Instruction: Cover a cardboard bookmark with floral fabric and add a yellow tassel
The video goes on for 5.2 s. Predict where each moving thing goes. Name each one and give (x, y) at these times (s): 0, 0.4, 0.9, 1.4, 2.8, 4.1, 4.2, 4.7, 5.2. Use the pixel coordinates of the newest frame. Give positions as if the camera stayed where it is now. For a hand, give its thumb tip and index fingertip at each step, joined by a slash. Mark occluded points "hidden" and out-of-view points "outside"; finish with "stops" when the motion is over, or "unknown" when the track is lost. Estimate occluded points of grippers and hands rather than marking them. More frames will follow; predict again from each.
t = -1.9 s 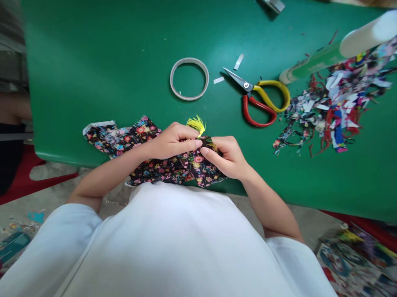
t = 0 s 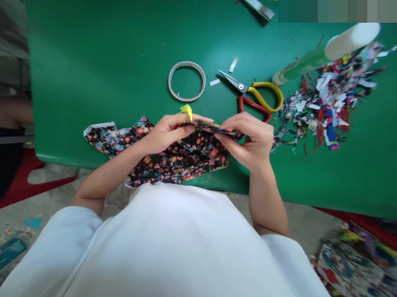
black floral fabric: (167, 158) (170, 156) (171, 157) (163, 146) (160, 125) (167, 128) (167, 129) (166, 126) (161, 111)
yellow tassel: (187, 111) (194, 121) (169, 141) (175, 137) (160, 110) hidden hidden hidden hidden
red and yellow handled scissors: (250, 93) (250, 93) (250, 93) (250, 93) (252, 109) (260, 147) (259, 146) (260, 143) (230, 164)
left hand: (197, 128)/(196, 133) (197, 127)/(206, 122) (164, 117)/(175, 150) (214, 176)/(218, 153) (180, 122)/(189, 110) (192, 157)/(196, 128) (202, 157)/(202, 137) (200, 116)/(195, 99) (187, 88)/(192, 71)
right hand: (216, 133)/(217, 133) (221, 129)/(218, 132) (233, 121)/(224, 123) (227, 128)/(220, 126) (240, 122)/(250, 116) (220, 133)/(231, 135) (218, 133)/(227, 134) (224, 135)/(236, 134) (219, 177)/(210, 162)

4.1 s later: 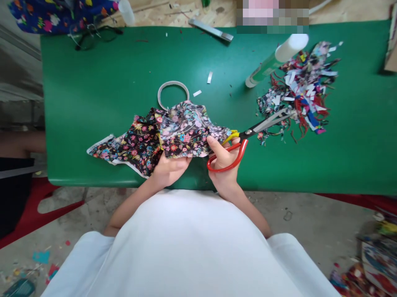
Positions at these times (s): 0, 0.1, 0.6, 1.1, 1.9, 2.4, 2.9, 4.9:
black floral fabric: (161, 137) (161, 138) (160, 136) (154, 124) (160, 125) (164, 129) (162, 128) (160, 126)
red and yellow handled scissors: (241, 139) (239, 139) (239, 136) (216, 158) hidden hidden (217, 154) hidden
left hand: (185, 158)/(186, 133) (195, 157)/(194, 141) (189, 123)/(183, 110) (172, 102)/(175, 89) (187, 102)/(193, 88) (184, 104)/(183, 94) (194, 108)/(177, 95) (202, 108)/(189, 106)
right hand: (207, 134)/(219, 135) (206, 135)/(215, 135) (210, 135)/(223, 133) (211, 172)/(204, 162) unknown

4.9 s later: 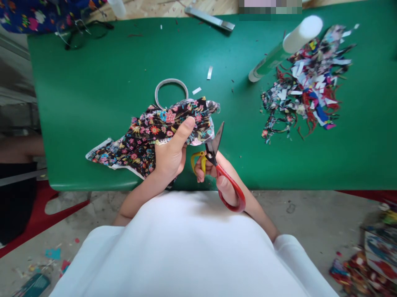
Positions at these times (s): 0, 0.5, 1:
left hand: (201, 112)/(187, 109) (204, 114)/(186, 117) (200, 111)/(186, 116)

